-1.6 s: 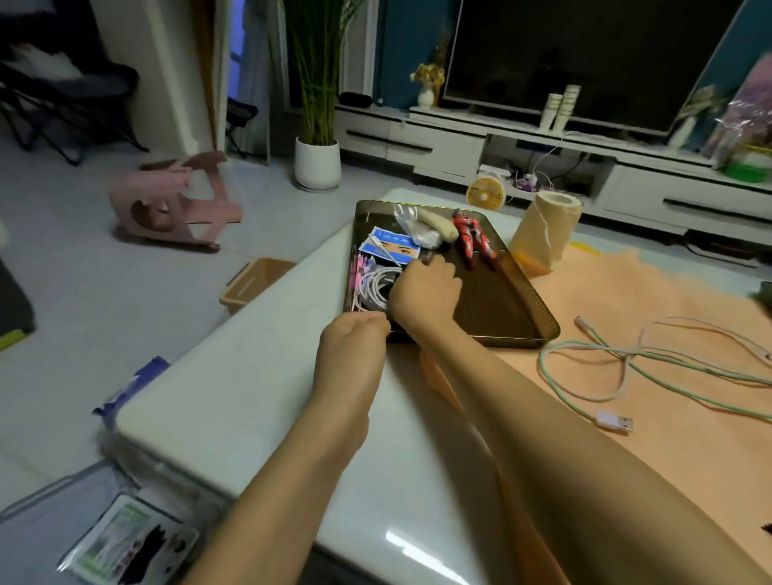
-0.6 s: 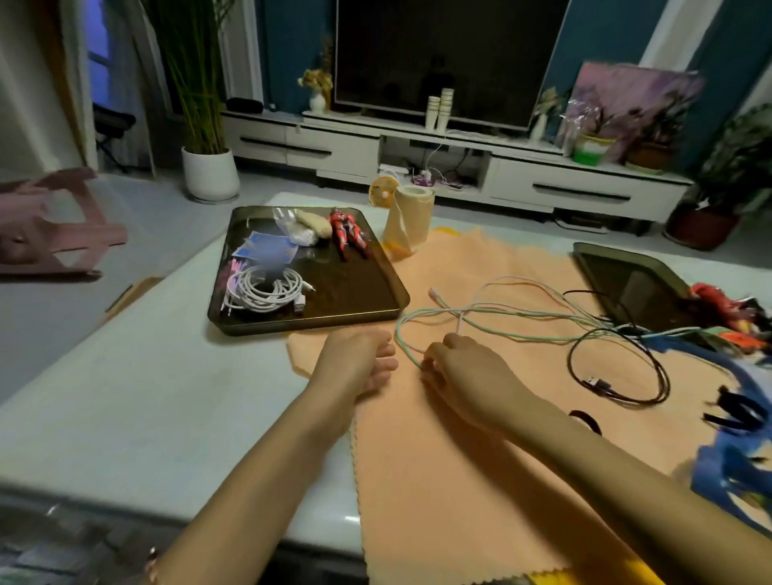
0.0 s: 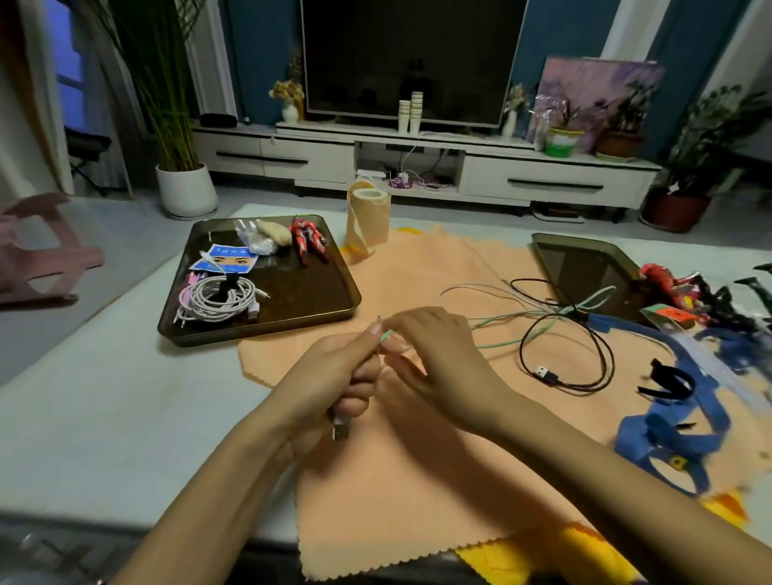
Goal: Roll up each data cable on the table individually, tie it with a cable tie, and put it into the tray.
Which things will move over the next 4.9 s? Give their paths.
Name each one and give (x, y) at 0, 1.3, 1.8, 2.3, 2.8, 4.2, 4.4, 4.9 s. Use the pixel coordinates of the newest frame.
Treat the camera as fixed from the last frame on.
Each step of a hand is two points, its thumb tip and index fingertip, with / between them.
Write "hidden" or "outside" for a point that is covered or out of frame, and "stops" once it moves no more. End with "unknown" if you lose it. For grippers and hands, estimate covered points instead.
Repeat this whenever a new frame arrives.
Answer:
white data cable: (476, 287) (441, 303) (431, 330) (448, 327) (440, 314) (341, 321) (326, 424) (282, 338)
green data cable: (501, 320) (420, 334) (474, 332) stops
left hand: (382, 321)/(394, 349) (303, 334)/(321, 331) (432, 336)/(448, 347) (416, 332)/(433, 329) (363, 331)/(381, 321) (301, 322)/(319, 336) (282, 319)/(308, 318) (191, 275)/(169, 285)
right hand: (389, 344)/(380, 316) (461, 302)/(448, 311) (442, 342)/(427, 349) (458, 301)/(453, 308) (531, 257)/(523, 251) (345, 291)/(354, 312) (277, 331)/(288, 336) (283, 372)/(289, 368)

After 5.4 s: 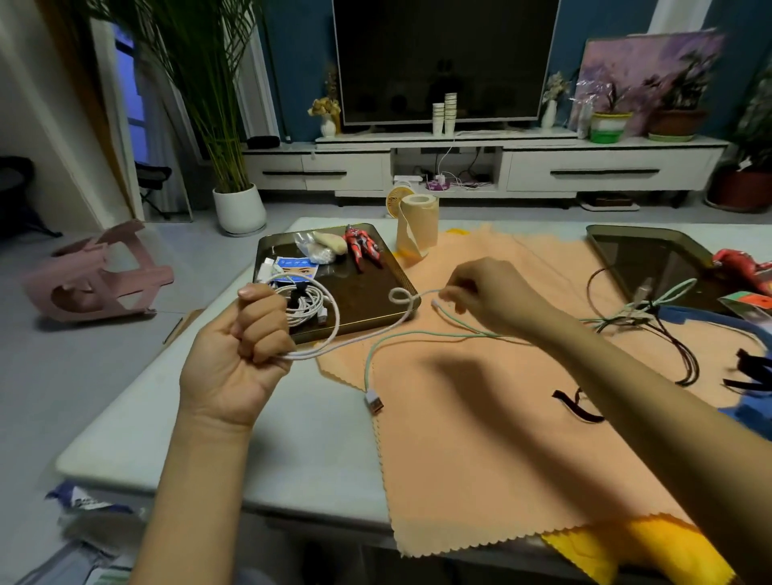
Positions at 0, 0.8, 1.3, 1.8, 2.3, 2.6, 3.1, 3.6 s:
white data cable: (350, 334) (417, 303) (422, 318) (383, 353) (366, 323) (364, 315) (453, 351) (464, 353)
left hand: (290, 315)/(293, 314) (390, 302)/(402, 305) (344, 280)/(364, 286) (331, 279)/(353, 281) (315, 274)/(324, 279) (299, 266)/(306, 287) (418, 318)/(442, 338) (418, 311)/(425, 327)
right hand: (441, 284)/(448, 295) (418, 261)/(429, 265) (479, 287)/(476, 280) (360, 377)/(383, 333) (430, 385)/(443, 399) (448, 363)/(479, 380) (468, 270)/(466, 287) (491, 285)/(478, 308)

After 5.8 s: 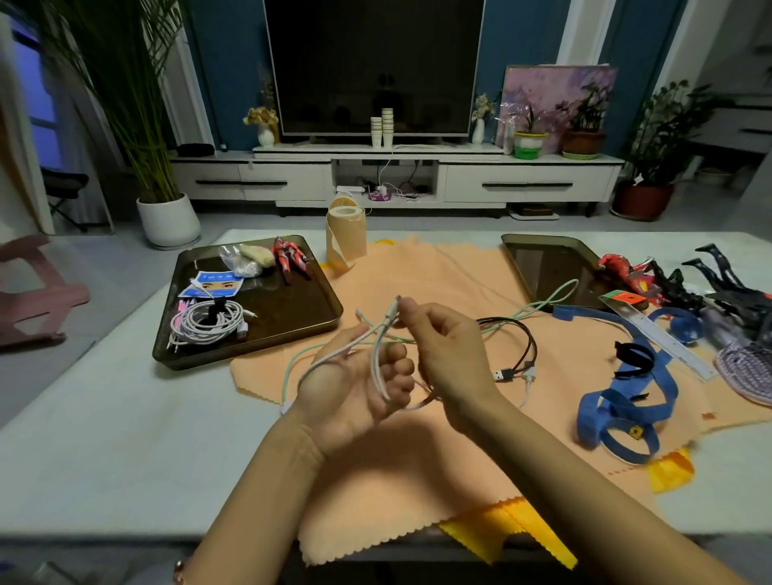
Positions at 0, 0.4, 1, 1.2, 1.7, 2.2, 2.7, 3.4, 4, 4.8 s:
white data cable: (379, 356) (378, 367) (355, 248) (343, 199) (266, 153) (379, 111) outside (376, 160) (397, 252) (383, 354)
black data cable: (509, 347) (509, 347) (509, 347) (509, 347) (509, 347) (509, 347) (509, 347) (509, 347) (509, 347) (480, 441)
right hand: (401, 294)/(391, 327) (377, 290)/(369, 316) (374, 349)/(355, 336) (442, 298)/(419, 291) (482, 230)/(481, 233) (436, 212)/(415, 159) (502, 194)/(483, 209) (380, 185)/(363, 179) (438, 200)/(452, 214) (467, 403)/(458, 394)

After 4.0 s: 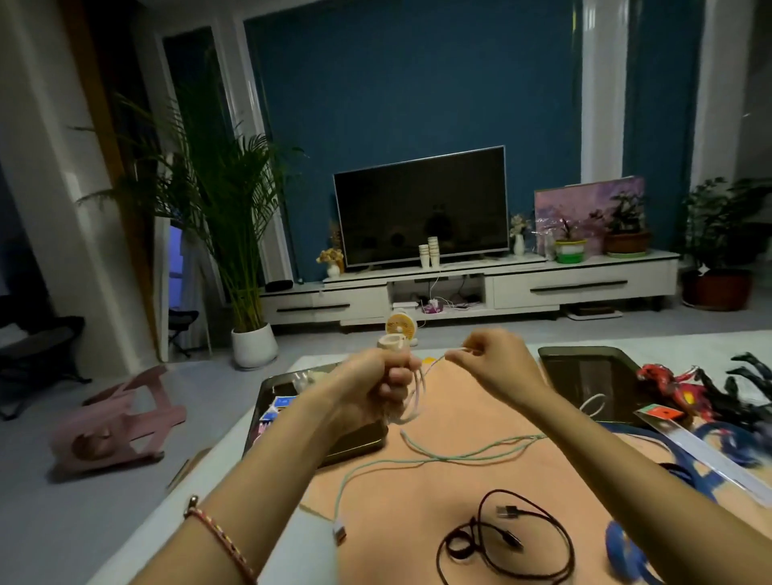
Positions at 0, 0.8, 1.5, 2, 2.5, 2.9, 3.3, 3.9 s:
white data cable: (414, 388) (409, 472) (430, 505) (488, 531) (496, 584) (519, 575) (519, 520) (522, 534)
black data cable: (513, 537) (491, 558) (523, 566) stops
black velcro cable tie: (461, 543) (461, 543) (478, 473) (501, 490) (527, 508) (549, 523) (563, 495) (543, 498)
left hand: (410, 359)/(414, 365) (384, 428)/(384, 447) (406, 471)/(409, 476) (474, 476)/(473, 484) (467, 475)/(489, 489) (502, 462)/(519, 467) (515, 453)/(531, 503) (504, 463)/(516, 500)
right hand: (444, 346)/(458, 353) (494, 523)/(487, 515) (471, 461)/(470, 471) (488, 470)/(490, 526) (496, 480)/(490, 513) (511, 453)/(499, 488) (537, 437)/(544, 475) (518, 438)/(527, 471)

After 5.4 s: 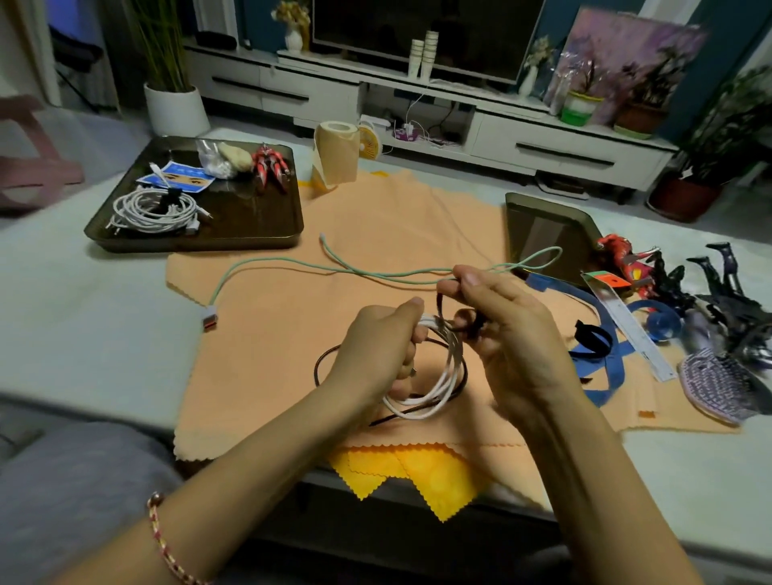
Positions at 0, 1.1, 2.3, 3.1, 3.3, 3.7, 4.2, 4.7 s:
white data cable: (428, 374) (415, 354) (424, 359) (436, 376) (443, 377) (426, 368) (383, 358) (413, 390)
black velcro cable tie: (456, 314) (434, 289) (442, 278) (500, 324) (546, 282) (428, 293) (392, 304) (430, 373)
left hand: (417, 292)/(417, 337) (413, 285)/(418, 329) (426, 279)/(441, 322) (446, 322)/(446, 353) (442, 307)/(449, 349) (399, 300)/(417, 346) (382, 282)/(374, 314) (438, 306)/(414, 364)
right hand: (460, 276)/(447, 269) (465, 287)/(477, 265) (437, 295)/(429, 296) (574, 280)/(547, 274) (550, 258)/(538, 280) (442, 301)/(437, 295) (396, 347)/(366, 323) (415, 364)/(429, 319)

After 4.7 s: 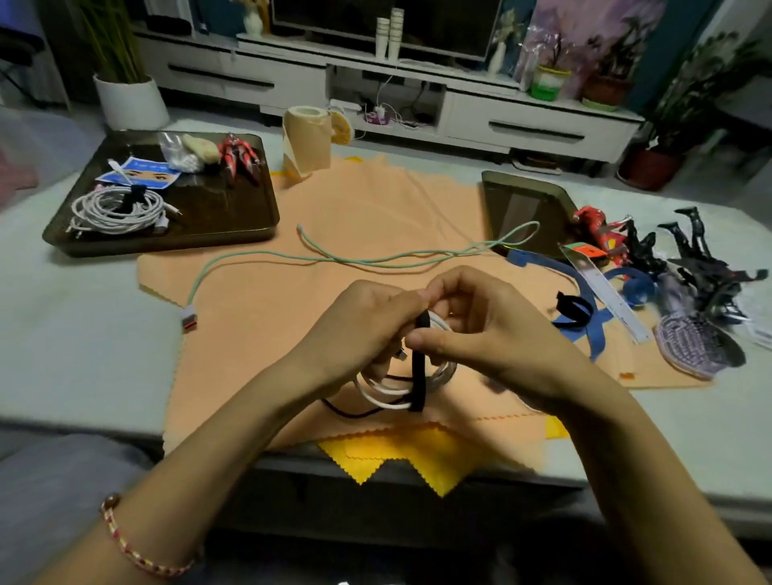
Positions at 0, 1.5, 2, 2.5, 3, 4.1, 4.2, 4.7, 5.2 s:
white data cable: (404, 374) (436, 360) (430, 376) (401, 377) (411, 364) (381, 360) (380, 359) (375, 375) (390, 367)
black velcro cable tie: (420, 356) (422, 350) (435, 319) (408, 320) (413, 317) (385, 326) (381, 325) (381, 327) (388, 323)
left hand: (424, 289)/(403, 348) (440, 280)/(443, 324) (425, 294)/(414, 348) (383, 299)/(391, 339) (399, 280)/(393, 333) (361, 278)/(363, 327) (360, 276)/(359, 326) (378, 288)/(383, 329) (386, 276)/(384, 323)
right hand: (404, 348)/(415, 302) (417, 317)/(406, 315) (423, 305)/(422, 284) (404, 300)/(399, 324) (440, 283)/(418, 308) (382, 347)/(371, 335) (379, 351)/(367, 335) (374, 353)/(369, 345) (392, 329)/(390, 307)

